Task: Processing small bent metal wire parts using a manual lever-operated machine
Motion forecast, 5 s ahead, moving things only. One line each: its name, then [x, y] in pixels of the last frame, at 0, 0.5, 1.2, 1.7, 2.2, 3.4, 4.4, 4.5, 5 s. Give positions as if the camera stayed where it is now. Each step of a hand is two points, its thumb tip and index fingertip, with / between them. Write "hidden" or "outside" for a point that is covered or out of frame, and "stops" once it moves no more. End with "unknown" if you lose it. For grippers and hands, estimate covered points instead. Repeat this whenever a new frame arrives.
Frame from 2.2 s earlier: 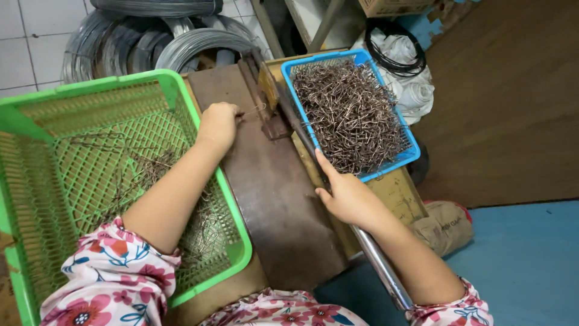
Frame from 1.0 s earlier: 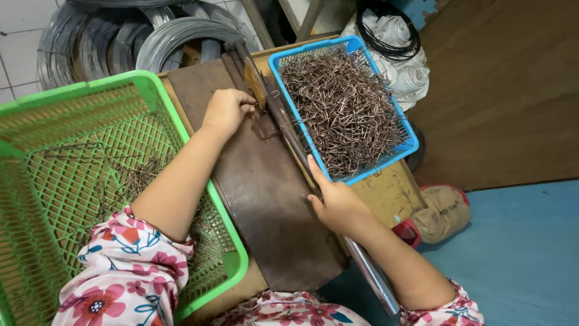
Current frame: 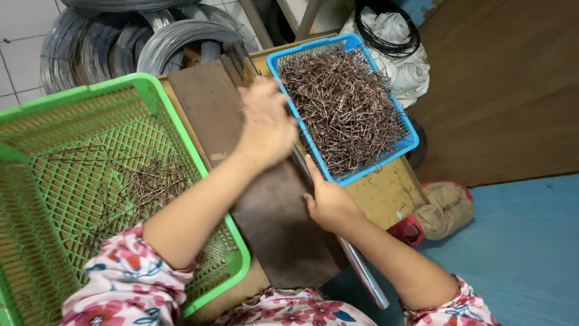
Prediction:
bent copper-colored wire piece: [260, 103] [260, 108] [260, 108] [260, 108] [260, 108] [252, 112] hidden hidden hidden
left hand: [281, 123]/[285, 95] [354, 155]/[347, 125] [352, 158]/[349, 122] [350, 161]/[348, 119] [350, 159]/[348, 120] [245, 108]/[245, 110] [246, 71]/outside [243, 102]/[181, 21] [227, 216]/[175, 172]
right hand: [307, 197]/[308, 158] [308, 198]/[313, 181] [306, 195]/[316, 192] [303, 191]/[313, 192] [307, 192]/[313, 189] [310, 202]/[307, 158] [306, 201]/[303, 162] [306, 200]/[303, 163] [304, 199]/[308, 160]

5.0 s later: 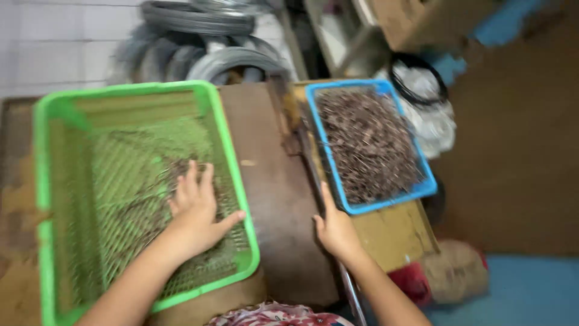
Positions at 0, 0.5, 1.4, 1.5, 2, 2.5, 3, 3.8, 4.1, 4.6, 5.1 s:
long steel machine lever: [316, 179] [323, 176] [322, 178] [323, 178] [321, 178] [321, 178] [318, 187] [329, 176] [326, 179] [321, 179] [321, 180]
bent copper-colored wire piece: hidden hidden [132, 197] [131, 197] [126, 199] [142, 198] [211, 179] [285, 128] [290, 124] [301, 121] [302, 121]
left hand: [244, 215]/[208, 166] [222, 210]/[204, 172] [194, 171]/[193, 167] [194, 171]/[190, 163] [180, 164]/[184, 157] [181, 175]/[198, 164] [219, 195]/[220, 174] [269, 136]/[273, 131] [279, 133]/[281, 126] [285, 131]/[287, 124] [284, 131]/[286, 123]
right hand: [315, 218]/[326, 182] [324, 210]/[331, 175] [324, 211]/[331, 177] [325, 211]/[331, 177] [323, 211]/[329, 177] [322, 211]/[329, 177] [318, 217]/[324, 179] [329, 215]/[332, 175] [326, 217]/[332, 176] stops

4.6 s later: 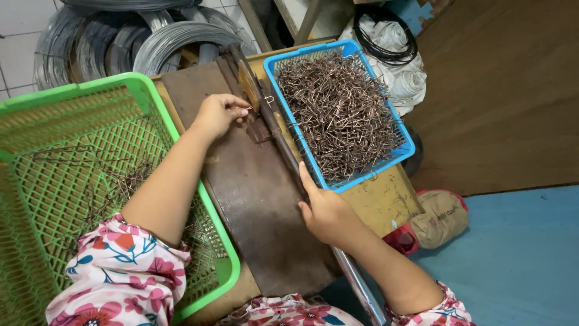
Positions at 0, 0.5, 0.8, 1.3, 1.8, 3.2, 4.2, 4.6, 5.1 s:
bent copper-colored wire piece: [259, 105] [260, 105] [255, 107] [255, 107] [255, 107] [255, 107] [247, 108] [260, 133] hidden
left hand: [249, 114]/[250, 106] [248, 114]/[249, 104] [248, 111]/[234, 86] [338, 157]/[335, 130] [342, 157]/[335, 127] [342, 163]/[343, 120] [240, 111]/[236, 105] [251, 133]/[251, 130] [289, 108]/[282, 113]
right hand: [302, 206]/[300, 164] [302, 206]/[301, 164] [303, 202]/[303, 164] [305, 200]/[310, 174] [301, 206]/[307, 176] [301, 199]/[309, 183] [300, 205]/[298, 163] [305, 202]/[300, 155] [297, 206]/[296, 168]

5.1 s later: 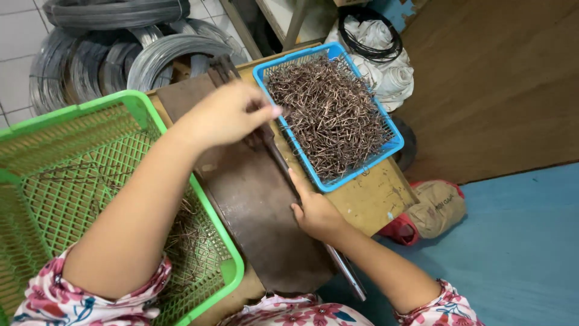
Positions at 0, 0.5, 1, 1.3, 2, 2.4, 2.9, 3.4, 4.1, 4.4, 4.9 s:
long steel machine lever: [283, 168] [283, 169] [293, 167] [296, 153] [295, 162] stops
left hand: [277, 113]/[271, 118] [235, 186]/[187, 138] [207, 227]/[165, 187] [189, 221]/[177, 190] [174, 200]/[172, 195] [179, 198]/[179, 189] [178, 202]/[158, 166] [155, 230]/[162, 207] [176, 207]/[169, 176] [176, 196]/[179, 183] [178, 196]/[179, 184]
right hand: [294, 206]/[290, 170] [294, 205]/[291, 168] [299, 197]/[298, 160] [305, 188]/[305, 151] [300, 194]/[301, 157] stops

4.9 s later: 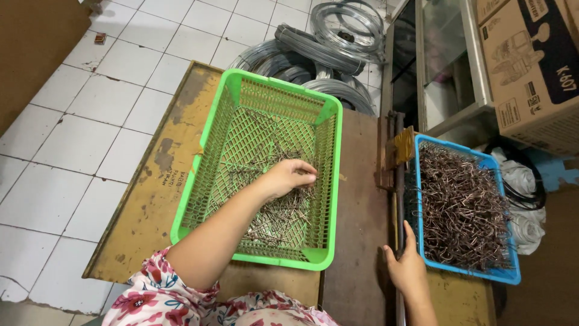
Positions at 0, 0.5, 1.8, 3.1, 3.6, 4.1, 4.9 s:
long steel machine lever: [400, 223] [401, 222] [412, 221] [404, 221] [400, 217] [400, 219] [391, 216]
bent copper-colored wire piece: [308, 175] [306, 171] [366, 159] [375, 160] [380, 160] [387, 160] [387, 160]
left hand: [315, 180]/[318, 173] [309, 178]/[313, 170] [354, 157]/[358, 155] [366, 163]/[370, 159] [366, 162]/[371, 158] [444, 225]/[452, 204] [431, 232]/[450, 205]
right hand: [386, 248]/[406, 222] [388, 248]/[408, 222] [401, 253]/[415, 222] [391, 254]/[408, 222] [390, 251]/[405, 222] [387, 250]/[403, 232] [382, 254]/[393, 240]

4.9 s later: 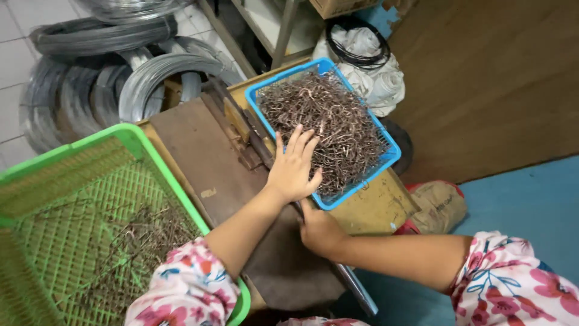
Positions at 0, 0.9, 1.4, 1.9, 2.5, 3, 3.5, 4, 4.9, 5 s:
long steel machine lever: [283, 184] [286, 186] [285, 188] [288, 189] [285, 191] [285, 191] [287, 194] [293, 180] stops
bent copper-colored wire piece: [239, 138] [239, 138] [238, 141] [238, 142] [246, 224] hidden hidden hidden hidden hidden
left hand: [321, 173]/[318, 139] [290, 159]/[285, 139] [231, 140]/[227, 132] [228, 138]/[230, 141] [234, 216]/[230, 215] [286, 208]/[270, 121] [230, 274]/[188, 216] [207, 277]/[161, 226] [189, 248]/[177, 242] [179, 248]/[172, 244]
right hand: [300, 219]/[301, 198] [297, 220]/[297, 189] [296, 224]/[291, 187] [300, 228]/[292, 185] [295, 228]/[290, 191] [296, 226]/[291, 189] [296, 225]/[296, 185] [302, 211]/[300, 176] stops

